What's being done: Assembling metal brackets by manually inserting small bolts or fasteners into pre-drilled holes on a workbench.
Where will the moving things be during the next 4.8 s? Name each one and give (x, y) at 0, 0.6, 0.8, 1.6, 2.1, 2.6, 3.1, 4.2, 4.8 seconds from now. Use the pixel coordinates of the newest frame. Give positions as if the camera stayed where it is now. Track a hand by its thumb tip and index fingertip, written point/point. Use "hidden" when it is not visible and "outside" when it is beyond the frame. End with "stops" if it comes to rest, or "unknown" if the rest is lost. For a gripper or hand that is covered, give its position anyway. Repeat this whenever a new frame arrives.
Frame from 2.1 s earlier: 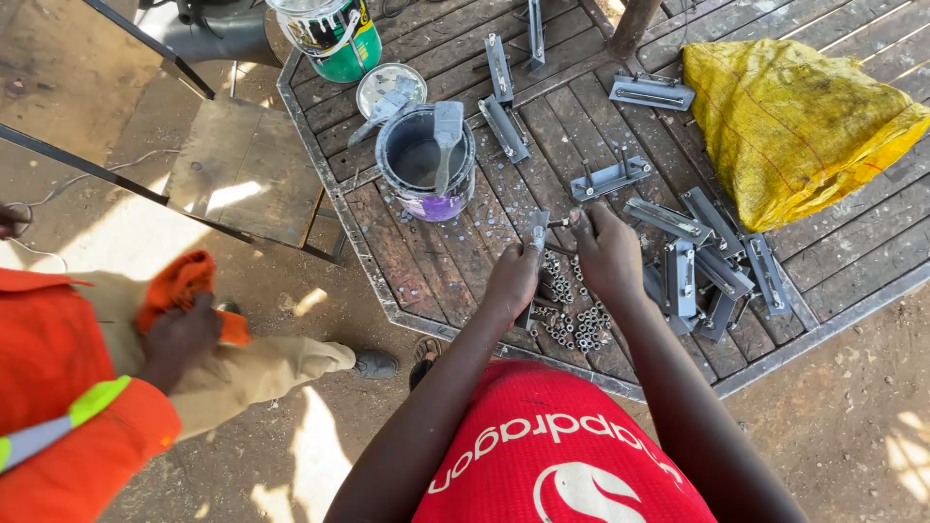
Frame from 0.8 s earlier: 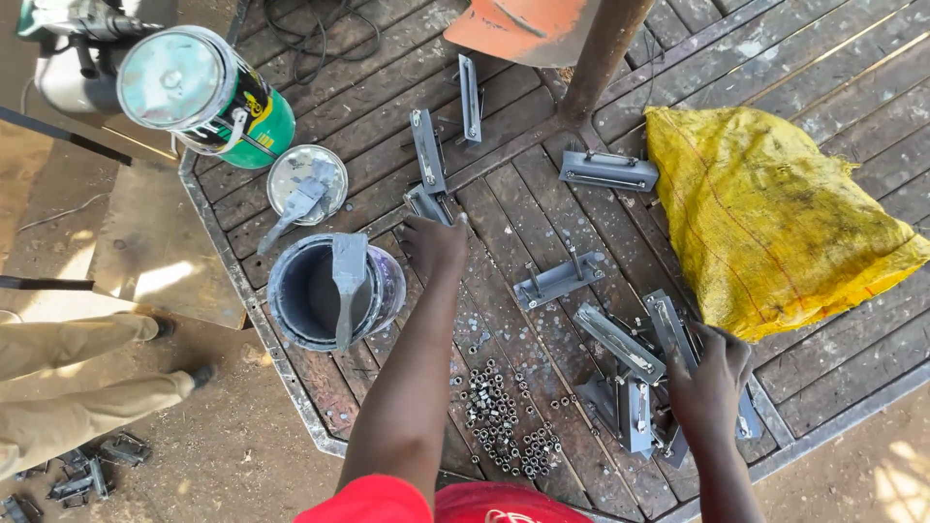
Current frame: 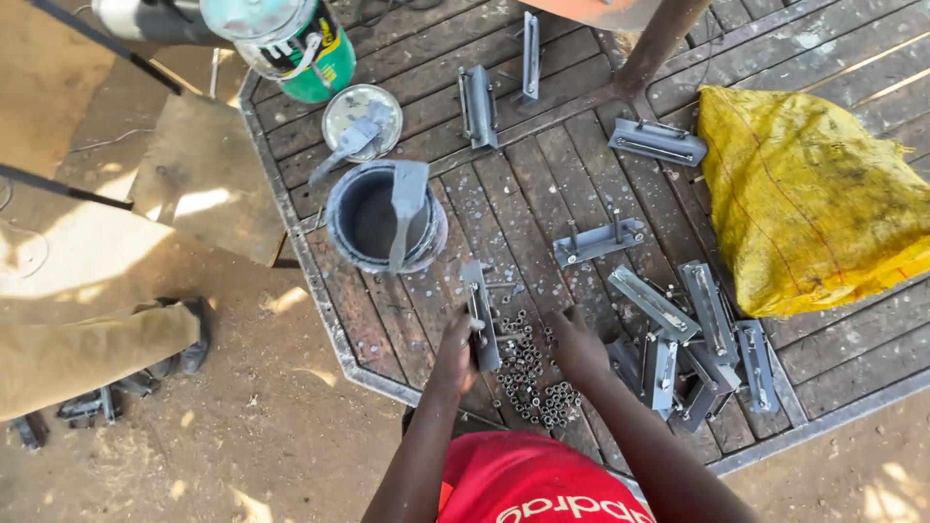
grey metal bracket with bolts: (481, 317) (468, 375) (481, 367) (471, 373) (455, 343) (482, 316) (481, 318) (475, 333) (470, 345)
left hand: (487, 322)/(490, 304) (457, 349)/(485, 357) (459, 346)/(483, 350) (459, 346)/(466, 347) (444, 319)/(453, 320) (475, 289)/(490, 299) (475, 293)/(489, 296) (463, 311)/(476, 311) (458, 323)/(473, 326)
right hand: (552, 344)/(548, 319) (547, 355)/(550, 343) (557, 358)/(557, 345) (527, 400)/(533, 390) (500, 389)/(509, 379) (531, 350)/(526, 349) (533, 348)/(527, 335) (501, 383)/(525, 344) (535, 372)/(519, 381)

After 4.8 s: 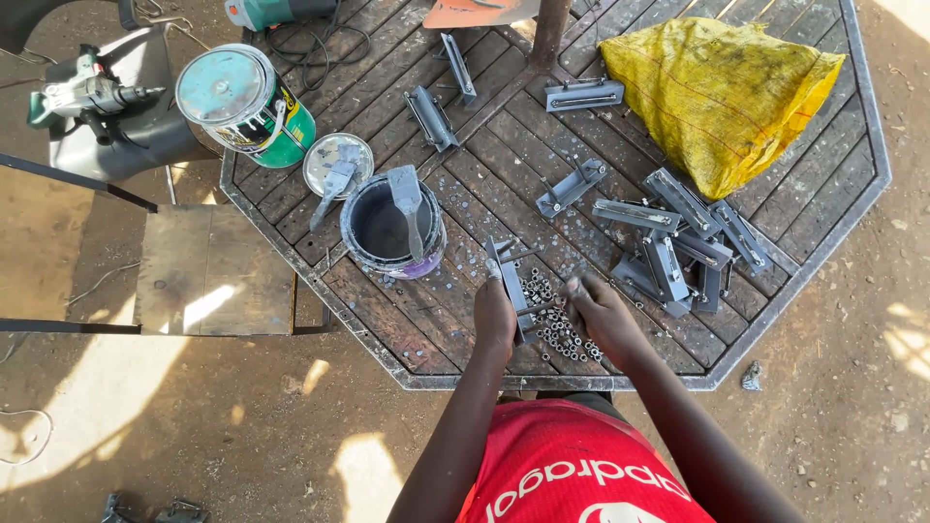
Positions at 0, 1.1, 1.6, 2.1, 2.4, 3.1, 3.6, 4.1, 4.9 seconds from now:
grey metal bracket with bolts: (510, 289) (502, 277) (508, 264) stops
left hand: (491, 281)/(503, 285) (481, 264)/(489, 268) (490, 259)/(501, 258) (493, 252)/(508, 250) (491, 250)/(505, 251) (485, 247)/(499, 248) (492, 247)/(502, 247) (492, 248)/(508, 246) (483, 253)/(497, 253)
right hand: (572, 282)/(562, 298) (566, 296)/(559, 279) (563, 291)/(559, 277) (568, 281)/(556, 271) (562, 292)/(552, 277) (556, 289)/(554, 279) (563, 290)/(559, 283) (569, 288)/(567, 294) (564, 288)/(564, 279)

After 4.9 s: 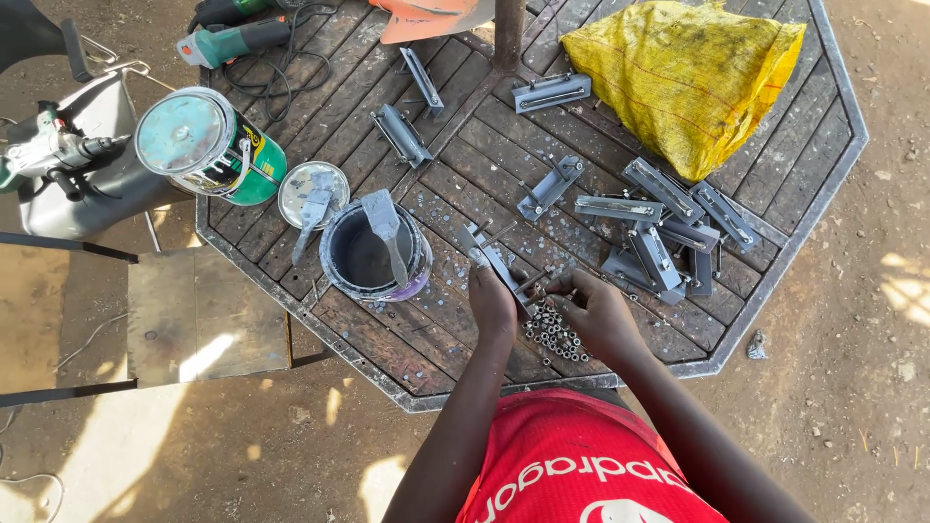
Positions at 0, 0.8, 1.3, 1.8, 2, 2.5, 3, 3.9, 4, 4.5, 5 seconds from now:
grey metal bracket with bolts: (498, 270) (490, 288) (478, 299) (477, 295) (484, 293) (508, 285) (516, 291) (522, 285) (522, 286) (524, 286) (529, 293)
left hand: (469, 267)/(482, 264) (472, 271)/(489, 270) (463, 287)/(479, 289) (462, 285)/(475, 283) (478, 276)/(484, 277) (492, 273)/(514, 279) (496, 283)/(500, 281) (518, 265)/(530, 280) (517, 268)/(530, 282) (519, 268)/(521, 275) (520, 276)/(519, 274)
right hand: (551, 298)/(550, 289) (593, 320)/(597, 315) (583, 356)/(596, 335) (586, 335)/(587, 323) (591, 330)/(592, 326) (581, 293)/(582, 288) (572, 269)/(573, 261) (570, 260)/(564, 261) (575, 252)/(564, 268) (575, 248)/(564, 280) (585, 253)/(566, 278)

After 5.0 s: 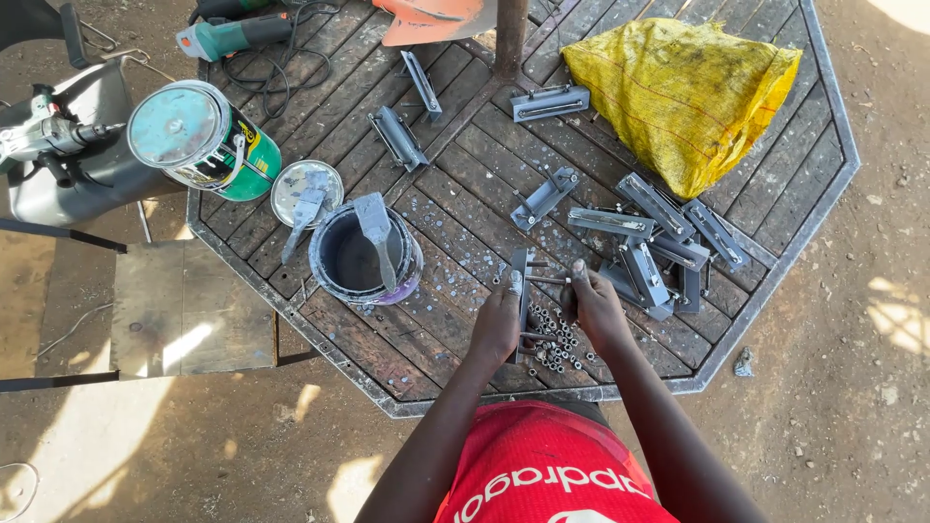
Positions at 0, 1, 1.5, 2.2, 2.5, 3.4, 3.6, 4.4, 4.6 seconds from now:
grey metal bracket with bolts: (519, 302) (516, 295) (518, 289) (517, 285) (524, 287) stops
left hand: (510, 284)/(510, 282) (509, 276)/(515, 283) (519, 265)/(525, 281) (528, 269)/(527, 276) (537, 273)/(536, 276) (529, 270)/(532, 278) (529, 270)/(531, 277) (538, 272)/(534, 274) (541, 270)/(535, 275)
right hand: (576, 265)/(557, 288) (572, 265)/(565, 270) (574, 251)/(565, 281) (598, 257)/(591, 251) (600, 259)/(594, 247) (558, 266)/(552, 247) (554, 266)/(551, 250) (558, 259)/(567, 262) (558, 265)/(568, 261)

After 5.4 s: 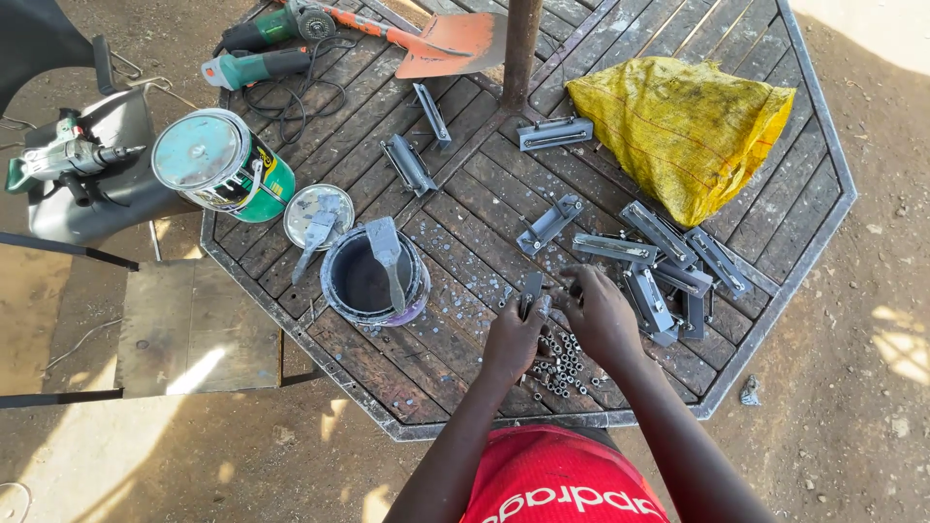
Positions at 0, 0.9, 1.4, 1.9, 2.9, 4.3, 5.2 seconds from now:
grey metal bracket with bolts: (529, 312) (530, 314) (530, 312) (512, 317) (509, 319) (600, 217) (600, 217)
grey metal bracket with bolts: (555, 134) (555, 134) (555, 134) (555, 134) (555, 134) (561, 121) (505, 313)
left hand: (546, 300)/(542, 314) (551, 303)/(542, 317) (550, 299)/(542, 314) (514, 282)/(520, 292) (496, 285)/(497, 295) (554, 129)/(557, 108) (508, 319)/(509, 304)
right hand: (554, 295)/(562, 277) (553, 300)/(564, 279) (561, 287)/(568, 298) (563, 317)/(561, 313) (545, 291)/(552, 294) (574, 265)/(574, 248) (563, 336)/(560, 330)

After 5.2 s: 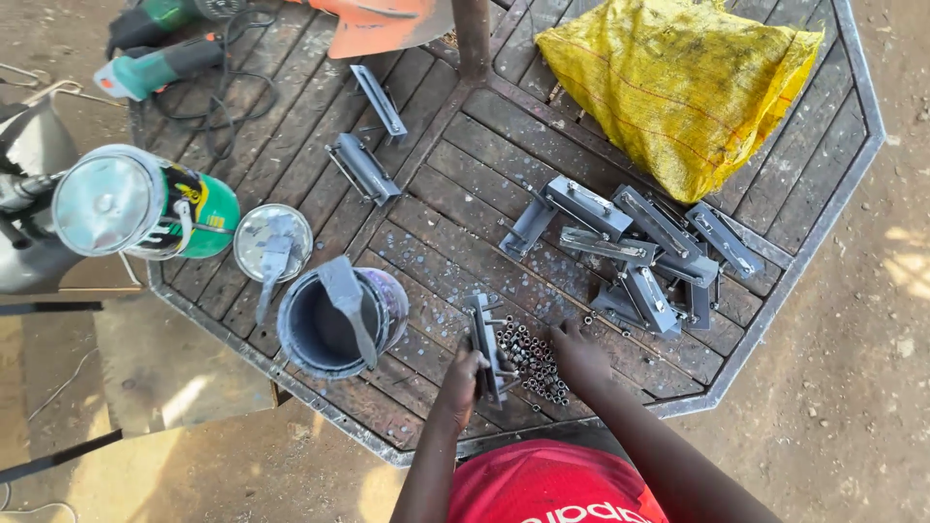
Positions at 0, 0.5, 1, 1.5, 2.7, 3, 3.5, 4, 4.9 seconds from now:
grey metal bracket with bolts: (487, 349) (488, 343) (475, 377) (487, 384) (492, 408) (484, 402) (500, 391) (517, 385) (511, 377)
left hand: (489, 363)/(489, 339) (470, 320)/(503, 333) (453, 360)/(487, 368) (441, 382)/(478, 381) (463, 425)/(472, 404) (454, 417)/(461, 396) (469, 405)/(482, 386) (485, 395)/(498, 379) (483, 386)/(492, 368)
right hand: (555, 348)/(551, 340) (562, 370)/(556, 355) (564, 372)/(562, 360) (566, 391)/(560, 384) (571, 435)/(557, 416) (560, 417)/(555, 414) (561, 406)/(566, 421) (587, 439)/(581, 430) (599, 378)/(581, 368)

